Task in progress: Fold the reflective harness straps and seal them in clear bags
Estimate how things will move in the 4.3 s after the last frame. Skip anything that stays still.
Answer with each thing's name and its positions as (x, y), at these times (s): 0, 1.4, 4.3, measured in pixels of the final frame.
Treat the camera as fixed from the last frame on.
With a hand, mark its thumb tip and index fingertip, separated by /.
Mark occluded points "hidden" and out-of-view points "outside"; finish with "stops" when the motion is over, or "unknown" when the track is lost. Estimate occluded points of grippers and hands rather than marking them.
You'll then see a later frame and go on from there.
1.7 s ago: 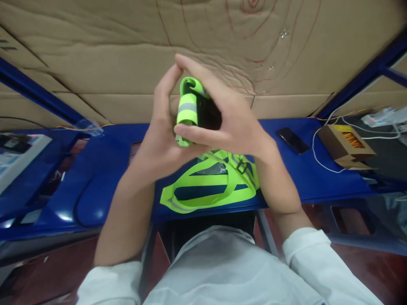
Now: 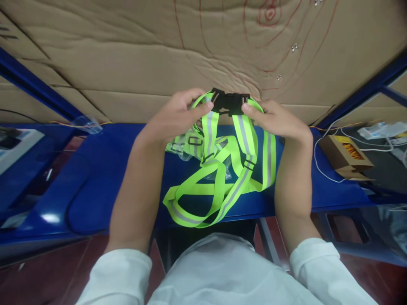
neon green reflective harness with black buckle: (226, 159) (221, 168) (218, 159)
left hand: (216, 103)/(214, 108) (220, 124)/(216, 113) (80, 53)/(60, 48)
right hand: (241, 106)/(245, 116) (232, 110)/(214, 103) (327, 124)/(322, 123)

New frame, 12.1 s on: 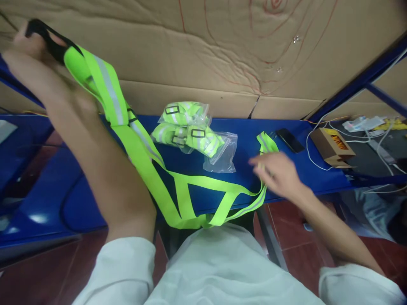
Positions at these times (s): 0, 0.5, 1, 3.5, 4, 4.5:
neon green reflective harness with black buckle: (181, 182) (182, 182) (187, 181) (211, 167) (224, 165) (226, 167)
left hand: (39, 45)/(34, 36) (87, 53)/(65, 46) (99, 63)/(66, 33) unknown
right hand: (255, 174)/(249, 167) (261, 140)/(267, 140) (289, 130)/(294, 125) (293, 83)/(293, 67) (250, 89)/(242, 66) (231, 103)/(228, 65)

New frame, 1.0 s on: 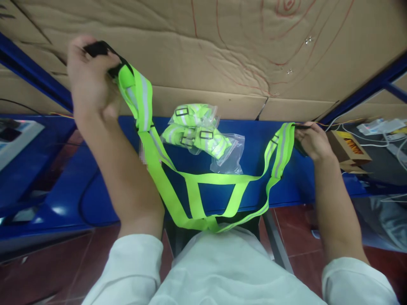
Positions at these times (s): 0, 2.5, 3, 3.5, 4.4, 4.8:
neon green reflective harness with black buckle: (194, 181) (218, 168) (231, 167) (234, 169) (234, 161) (240, 161)
right hand: (299, 132)/(304, 127) (305, 85)/(305, 68) (260, 91)/(253, 69) (240, 105)/(239, 68) (246, 96)/(244, 68) (256, 116)/(254, 111)

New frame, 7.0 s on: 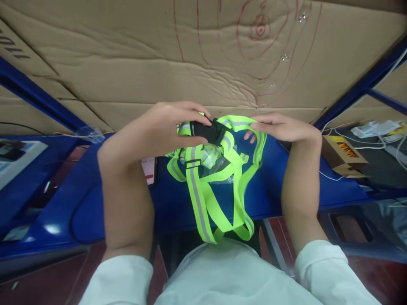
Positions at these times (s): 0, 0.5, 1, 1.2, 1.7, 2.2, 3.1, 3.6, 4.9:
neon green reflective harness with black buckle: (219, 174) (219, 164) (218, 164) (223, 162) (226, 166) (224, 166) (233, 166) (236, 165) (228, 170)
left hand: (209, 141)/(214, 131) (201, 121)/(201, 92) (205, 76)/(176, 56) (228, 101)/(206, 88) (221, 106)/(217, 102) (204, 95)/(204, 94) (228, 110)/(231, 107) unknown
right hand: (249, 128)/(244, 137) (240, 123)/(234, 129) (223, 115)/(216, 110) (233, 93)/(229, 101) (231, 122)/(224, 112) (207, 122)/(214, 93) (245, 101)/(241, 108) (256, 102)/(250, 100) (227, 118)/(225, 89)

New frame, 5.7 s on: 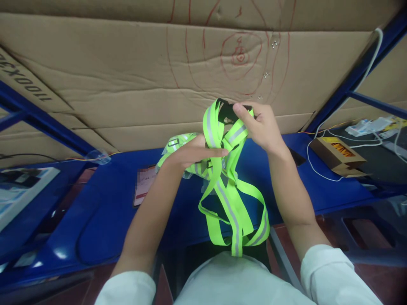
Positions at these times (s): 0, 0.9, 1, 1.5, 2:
left hand: (230, 154)/(232, 134) (222, 126)/(218, 121) (221, 127)/(217, 120) (223, 136)/(220, 129) (232, 143)/(229, 138)
right hand: (233, 102)/(228, 117) (222, 123)/(223, 117) (221, 121)/(221, 112) (218, 120)/(217, 118) (218, 121)/(220, 126)

